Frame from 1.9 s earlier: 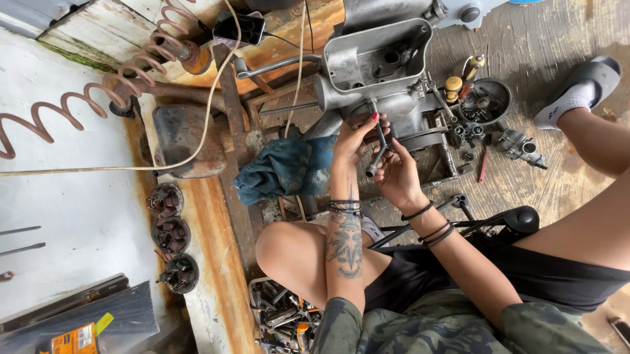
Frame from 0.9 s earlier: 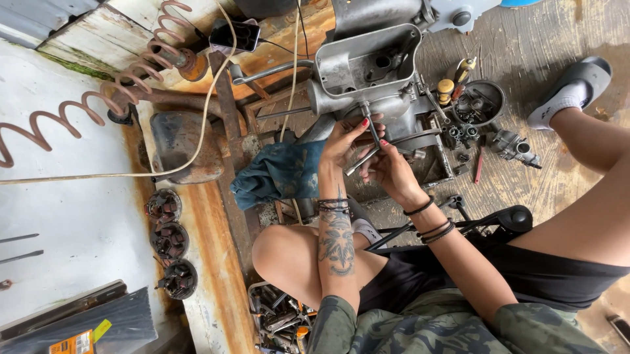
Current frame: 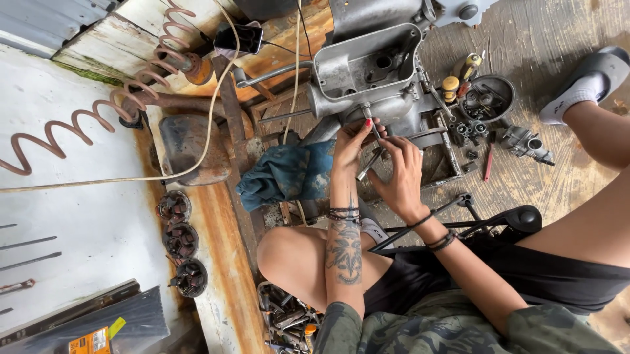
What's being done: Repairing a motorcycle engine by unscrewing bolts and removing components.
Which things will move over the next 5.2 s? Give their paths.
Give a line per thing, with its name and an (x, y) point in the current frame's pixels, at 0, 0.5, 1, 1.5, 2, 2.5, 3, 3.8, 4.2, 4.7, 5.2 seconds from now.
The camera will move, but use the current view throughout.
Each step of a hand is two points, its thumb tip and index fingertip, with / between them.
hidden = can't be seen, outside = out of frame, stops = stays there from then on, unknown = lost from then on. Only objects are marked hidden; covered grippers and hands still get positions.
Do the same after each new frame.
Y-shaped three-way socket wrench: (381, 148) (377, 152) (384, 144) (389, 141) (376, 143) (376, 143) (380, 143) (372, 140) (385, 139) (572, 119) outside
left hand: (374, 118)/(380, 119) (374, 118)/(376, 121) (373, 115)/(373, 117) (366, 117)/(373, 121) (349, 106)/(368, 122) (354, 110)/(369, 124) (351, 109)/(368, 124) (348, 107)/(366, 121) (351, 107)/(371, 121) (351, 108)/(368, 122) (391, 129)/(401, 140)
right hand: (370, 173)/(380, 141) (376, 160)/(375, 138) (392, 145)/(384, 137) (390, 136)/(382, 121) (375, 139)/(374, 119) (372, 136)/(375, 127) (377, 135)/(376, 129) (368, 127)/(370, 125) (381, 126)/(379, 122) (547, 97)/(550, 96) outside

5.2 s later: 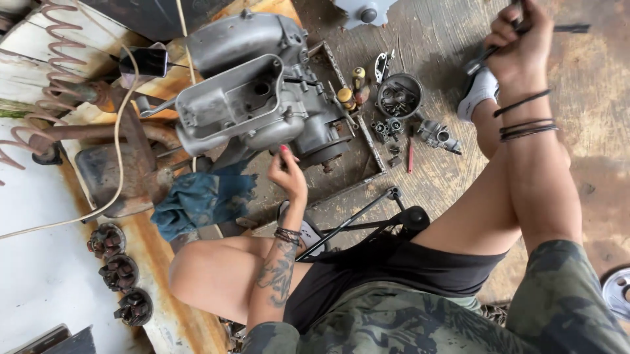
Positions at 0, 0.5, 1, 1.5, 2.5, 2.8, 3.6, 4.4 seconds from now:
Y-shaped three-way socket wrench: (517, 29) (512, 10) (569, 2) (581, 21) (546, 22) (548, 24) (566, 27) (548, 43)
left hand: (283, 150)/(296, 159) (398, 149)/(401, 156) (383, 118)/(388, 112) (376, 105)/(380, 101) (372, 110)/(376, 110) (374, 110)/(374, 112) (378, 116)/(373, 112) (485, 71)/(483, 38)
right hand: outside/(520, 7) outside outside (591, 5)/outside (558, 6)/(550, 6) (560, 9)/(552, 7) (583, 10)/(576, 9) (506, 64)/(497, 48)

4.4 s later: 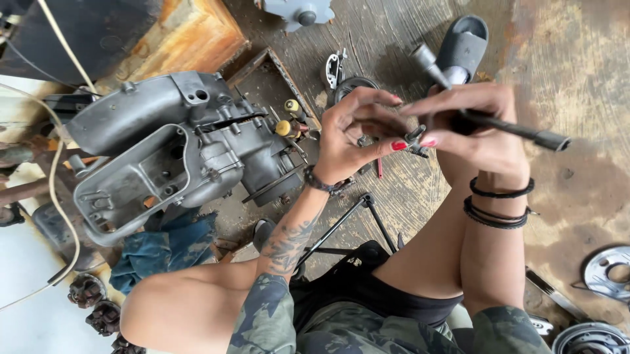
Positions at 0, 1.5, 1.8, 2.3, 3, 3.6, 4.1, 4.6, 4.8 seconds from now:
Y-shaped three-way socket wrench: (467, 114) (418, 114) (422, 114) (417, 112) (402, 115) (299, 195) (267, 198) (270, 193) (270, 194)
small steel bolt: (413, 134) (257, 181) (255, 172) (254, 167) (257, 158) (246, 160) (249, 161) (253, 157) (253, 158)
left hand: (403, 143)/(394, 107) (264, 188)/(257, 181) (261, 178)/(257, 170) (262, 175)/(257, 167) (262, 165)/(259, 164) (226, 184)/(250, 167) (228, 182)/(251, 167) stops
right hand: (422, 141)/(413, 115) (380, 114)/(378, 101) (386, 114)/(383, 102) (385, 113)/(380, 102) (384, 103)/(368, 86) (291, 196)/(279, 184) (264, 198)/(259, 184) (268, 194)/(265, 181) (268, 195)/(265, 182)

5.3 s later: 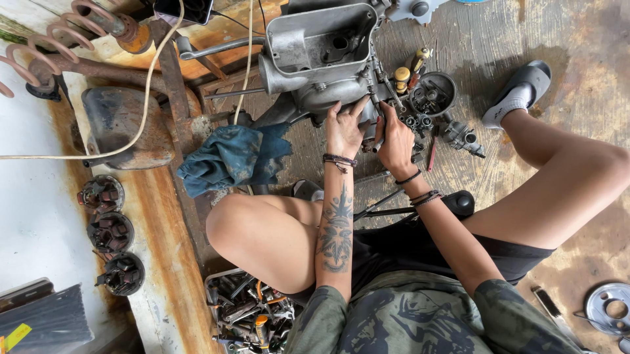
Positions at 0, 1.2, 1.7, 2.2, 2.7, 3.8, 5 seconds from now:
left hand: (341, 101)/(351, 109) (342, 103)/(355, 102) (350, 105)/(364, 98) (362, 111)/(364, 103) (368, 96)/(368, 100) (378, 96)/(377, 97) (391, 108)/(389, 107)
right hand: (382, 121)/(382, 106) (381, 117)/(382, 103) (380, 116)/(382, 102) (379, 107)/(378, 98) (381, 100)/(379, 98) (375, 135)/(384, 125) (386, 125)/(377, 135)

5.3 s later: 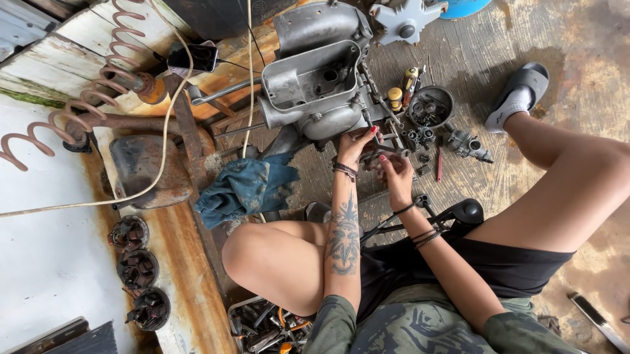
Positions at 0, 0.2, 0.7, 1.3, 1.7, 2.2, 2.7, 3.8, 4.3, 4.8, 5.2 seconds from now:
right hand: (380, 156)/(384, 155) (386, 145)/(382, 155) (383, 153)/(370, 160) (380, 147)/(374, 160) (384, 144)/(378, 153) (379, 153)/(384, 156) (382, 149)/(378, 160) (385, 144)/(380, 155) (378, 154)/(381, 158) (389, 145)/(374, 159) (386, 148)/(379, 156)

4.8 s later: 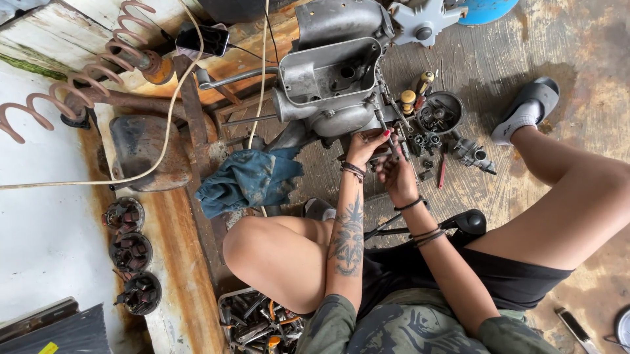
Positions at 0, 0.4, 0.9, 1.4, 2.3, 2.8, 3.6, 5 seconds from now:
right hand: (400, 145)/(383, 158) (396, 147)/(388, 155) (394, 144)/(390, 154) (394, 153)/(382, 169) (395, 145)/(394, 148) (393, 153)/(388, 162) (399, 141)/(383, 154) (398, 141)/(390, 152)

